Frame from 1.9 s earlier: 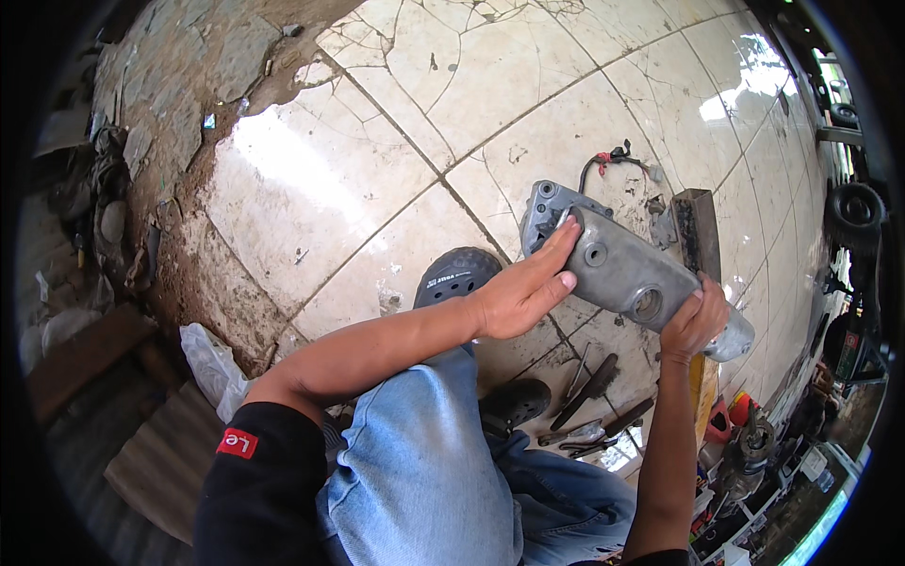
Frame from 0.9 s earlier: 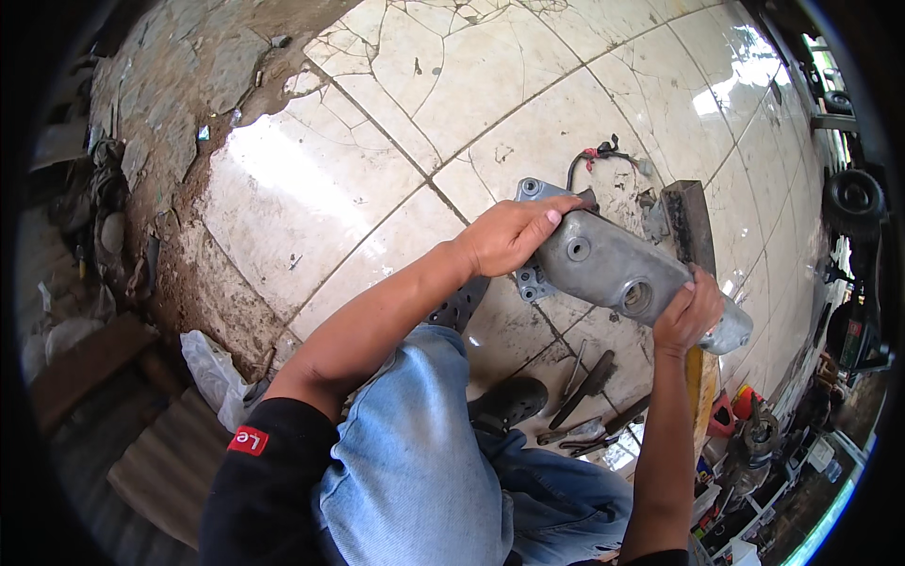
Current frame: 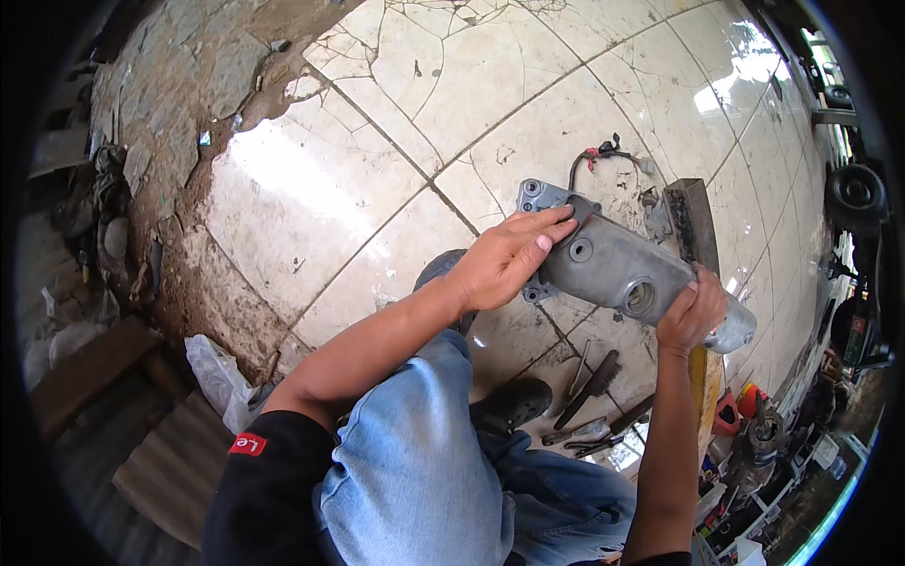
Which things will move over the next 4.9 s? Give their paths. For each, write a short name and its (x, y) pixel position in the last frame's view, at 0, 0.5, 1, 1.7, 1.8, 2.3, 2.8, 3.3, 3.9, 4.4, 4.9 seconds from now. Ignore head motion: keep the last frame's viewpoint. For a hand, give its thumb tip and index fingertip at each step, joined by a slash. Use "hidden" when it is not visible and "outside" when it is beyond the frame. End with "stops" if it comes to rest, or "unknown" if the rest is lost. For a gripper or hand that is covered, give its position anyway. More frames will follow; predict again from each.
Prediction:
small dark sandpaper piece: (575, 214) (559, 251) (550, 243) (570, 219) (561, 220) (550, 229) (547, 214) (569, 215) (544, 251) (555, 221) (542, 230)
left hand: (549, 248)/(571, 228) (551, 269)/(564, 233) (543, 271)/(563, 225) (558, 257)/(579, 206) (549, 263)/(571, 214) (548, 262)/(560, 216) (551, 265)/(555, 213) (556, 280)/(571, 220) (533, 264)/(552, 237) (563, 275)/(562, 214) (554, 282)/(548, 222)

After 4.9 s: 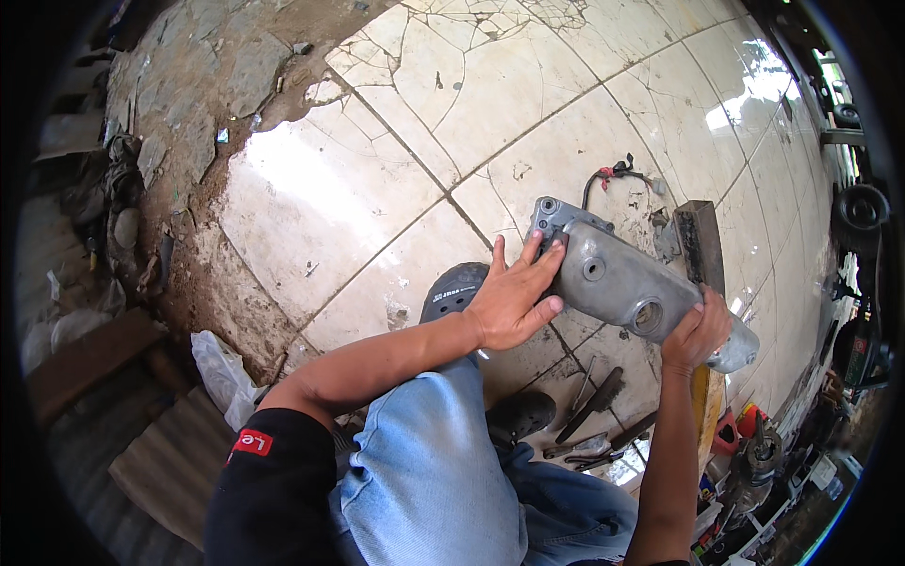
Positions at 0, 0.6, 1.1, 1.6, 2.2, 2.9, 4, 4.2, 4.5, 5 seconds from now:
small dark sandpaper piece: (556, 248) (562, 234) (568, 225) (577, 216) (589, 219) (583, 218) (572, 223) (589, 224) (603, 223) (623, 248)
left hand: (565, 299)/(561, 239) (575, 285)/(570, 228) (578, 275)/(575, 223) (586, 289)/(579, 220) (585, 301)/(586, 227) (585, 318)/(582, 234) (583, 292)/(572, 224) (584, 303)/(582, 230) (586, 279)/(591, 221) (602, 238)/(613, 238)

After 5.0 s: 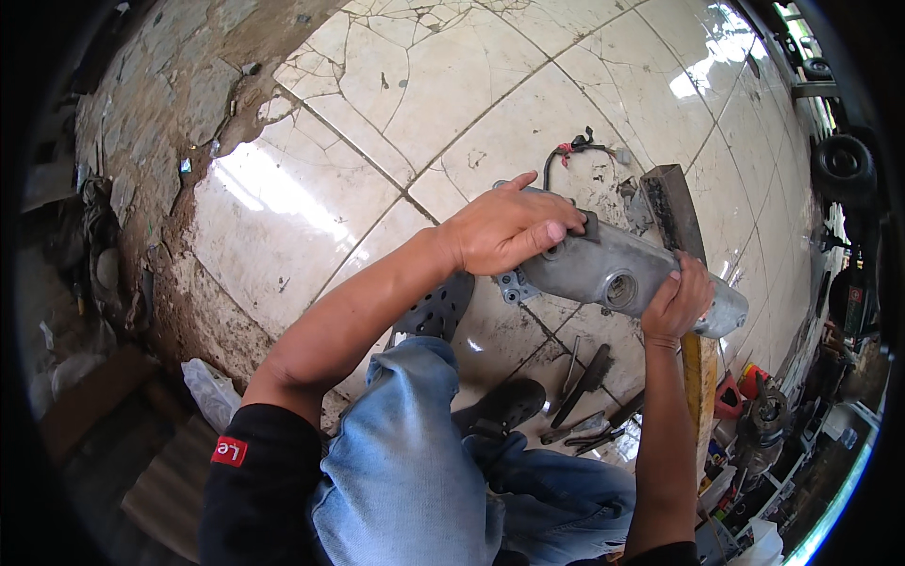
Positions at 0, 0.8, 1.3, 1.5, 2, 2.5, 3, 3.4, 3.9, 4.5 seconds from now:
small dark sandpaper piece: (584, 224) (599, 227) (599, 211) hidden hidden hidden (631, 246) (621, 242) (556, 216) (555, 215)
left hand: (558, 216)/(574, 214) (587, 268)/(594, 229) (619, 287)/(592, 214) (614, 282)/(578, 214) (631, 304)/(601, 225) (644, 308)/(613, 234) (621, 336)/(618, 241) (618, 335)/(609, 238) (562, 254)/(549, 211) (565, 263)/(557, 208)

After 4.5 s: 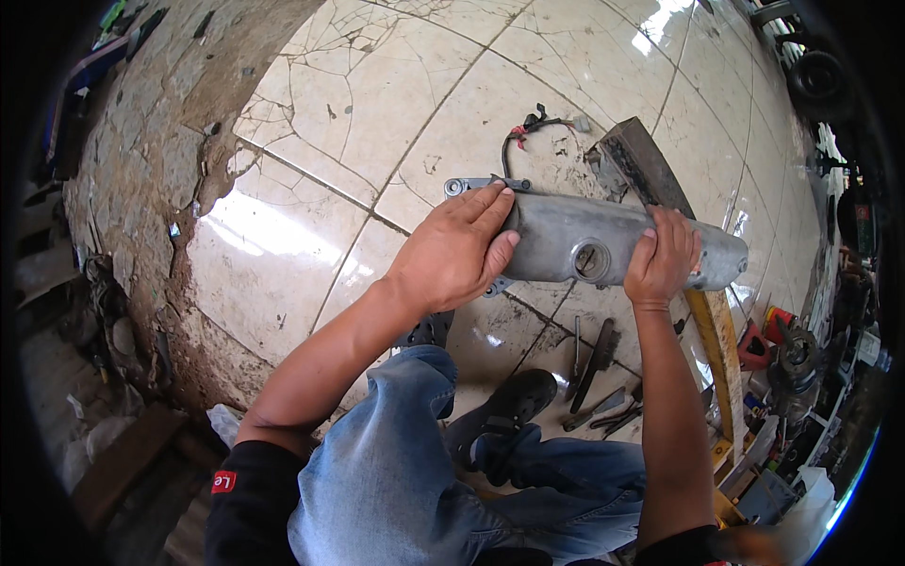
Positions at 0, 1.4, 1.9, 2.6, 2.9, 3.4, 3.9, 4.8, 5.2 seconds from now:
small dark sandpaper piece: (503, 201) (574, 197) (609, 207) (521, 195) (545, 191) (508, 188) (517, 192) (532, 200) (541, 231)
left hand: (522, 247)/(505, 194) (602, 304)/(580, 203) (621, 314)/(610, 211) (556, 286)/(527, 188) (571, 286)/(549, 197) (514, 245)/(508, 198) (517, 240)/(514, 192) (544, 295)/(546, 218) (539, 322)/(557, 256)

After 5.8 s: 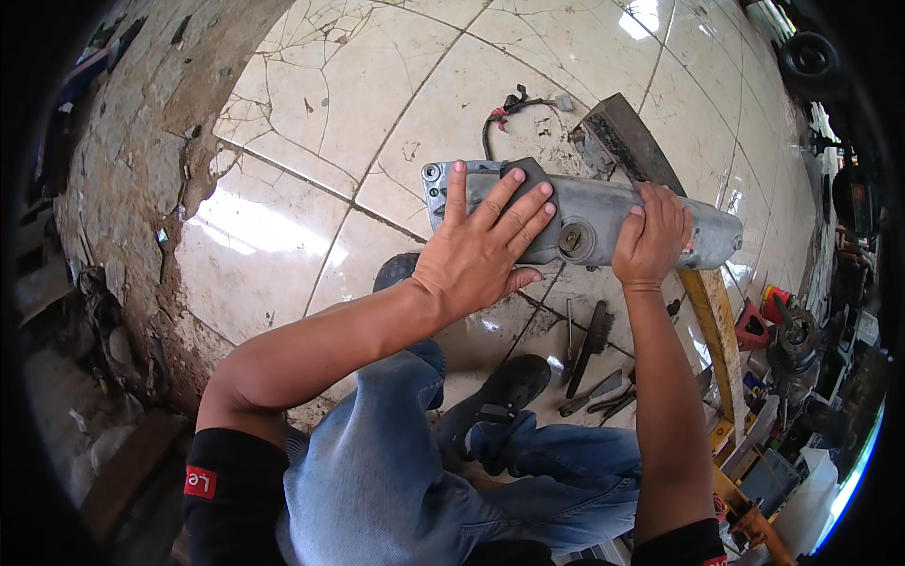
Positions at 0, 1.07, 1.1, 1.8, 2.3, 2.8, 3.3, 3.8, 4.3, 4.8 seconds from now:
small dark sandpaper piece: (526, 187) (522, 249) (520, 261) (530, 194) (515, 201) (532, 202) (532, 223) (533, 228) (521, 188) (483, 162)
left hand: (532, 297)/(548, 227) (509, 310)/(520, 243) (508, 321)/(520, 257) (529, 233)/(517, 181) (515, 258)/(528, 235) (532, 302)/(549, 241) (531, 308)/(548, 245) (528, 310)/(549, 249) (529, 292)/(543, 224) (537, 260)/(517, 180)

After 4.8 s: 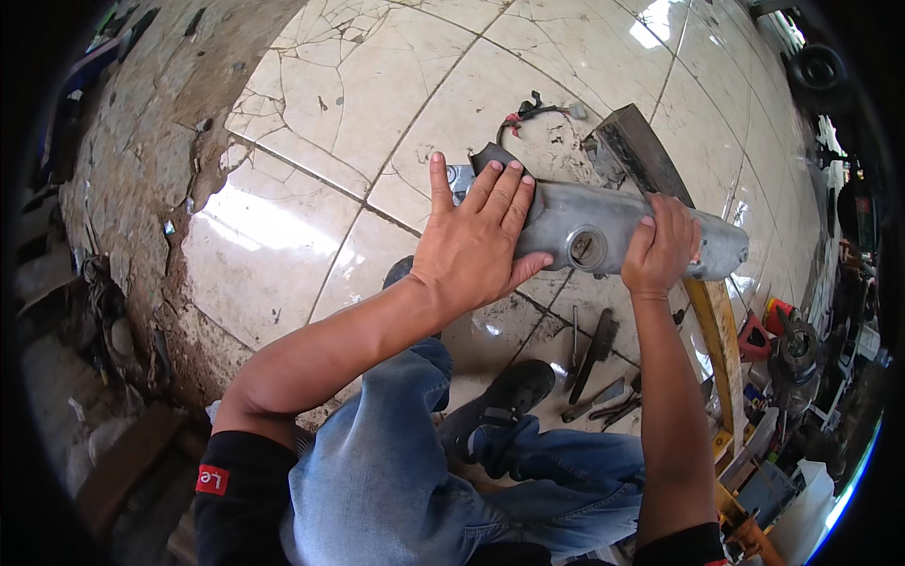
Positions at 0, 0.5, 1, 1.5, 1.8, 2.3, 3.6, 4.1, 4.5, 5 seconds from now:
small dark sandpaper piece: (496, 168) (500, 173) (492, 178) (437, 193) (431, 265) (485, 306) (550, 227) (522, 203) (536, 212) (548, 185)
left hand: (546, 266)/(529, 187) (531, 274)/(516, 184) (518, 256)/(507, 177) (412, 182)/(441, 183) (401, 238)/(438, 252) (449, 277)/(476, 279) (479, 249)/(478, 166) (430, 179)/(468, 82) (467, 245)/(494, 158) (488, 250)/(512, 171)
right hand: (646, 220)/(651, 196) (646, 220)/(650, 196) (647, 220)/(652, 195) (652, 218)/(655, 193) (599, 280)/(600, 248) (502, 342)/(502, 331) (523, 274)/(553, 228) (536, 270)/(530, 216) (526, 287)/(533, 215) (526, 282)/(540, 204)

